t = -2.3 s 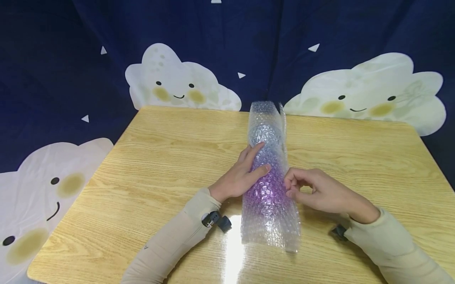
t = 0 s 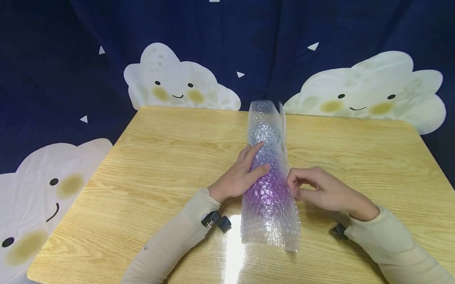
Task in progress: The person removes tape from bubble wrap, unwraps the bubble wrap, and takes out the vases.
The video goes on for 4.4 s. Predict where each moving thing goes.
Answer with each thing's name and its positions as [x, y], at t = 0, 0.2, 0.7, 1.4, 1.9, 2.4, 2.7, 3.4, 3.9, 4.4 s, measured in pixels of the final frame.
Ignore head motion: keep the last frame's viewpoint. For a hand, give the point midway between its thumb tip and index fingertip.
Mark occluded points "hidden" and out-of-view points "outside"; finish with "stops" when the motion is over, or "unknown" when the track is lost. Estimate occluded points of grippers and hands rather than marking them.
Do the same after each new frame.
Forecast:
right hand: [294, 194] [296, 194] [295, 194] [297, 194] [300, 191] [296, 184] [294, 180] stops

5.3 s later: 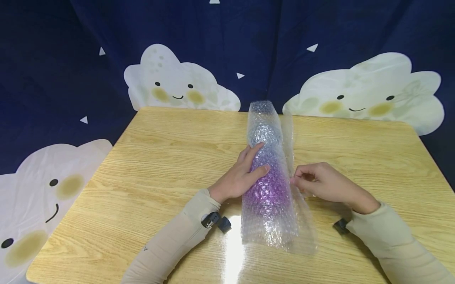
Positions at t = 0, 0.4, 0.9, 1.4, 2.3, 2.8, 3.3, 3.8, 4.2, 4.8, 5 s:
right hand: [296, 185] [296, 185] [298, 186] [299, 187] [304, 188] [306, 189] [310, 188] [312, 182] [311, 176] [307, 173] [304, 172]

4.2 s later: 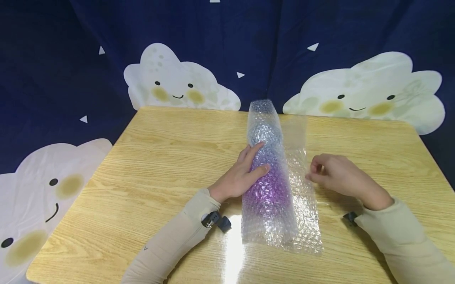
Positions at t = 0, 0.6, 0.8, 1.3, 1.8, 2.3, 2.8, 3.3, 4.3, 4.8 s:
right hand: [311, 176] [307, 173] [305, 172] [300, 169] [294, 179] stops

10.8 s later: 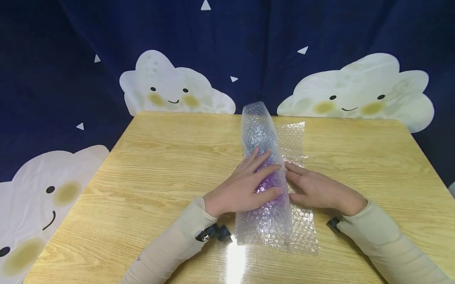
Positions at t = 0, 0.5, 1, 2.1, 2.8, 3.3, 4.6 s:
purple and blue glass vase: [262, 174] [261, 174] [258, 174] [256, 175] stops
left hand: [281, 178] [277, 178] [273, 176] [268, 173] [263, 166] [261, 163] [257, 161]

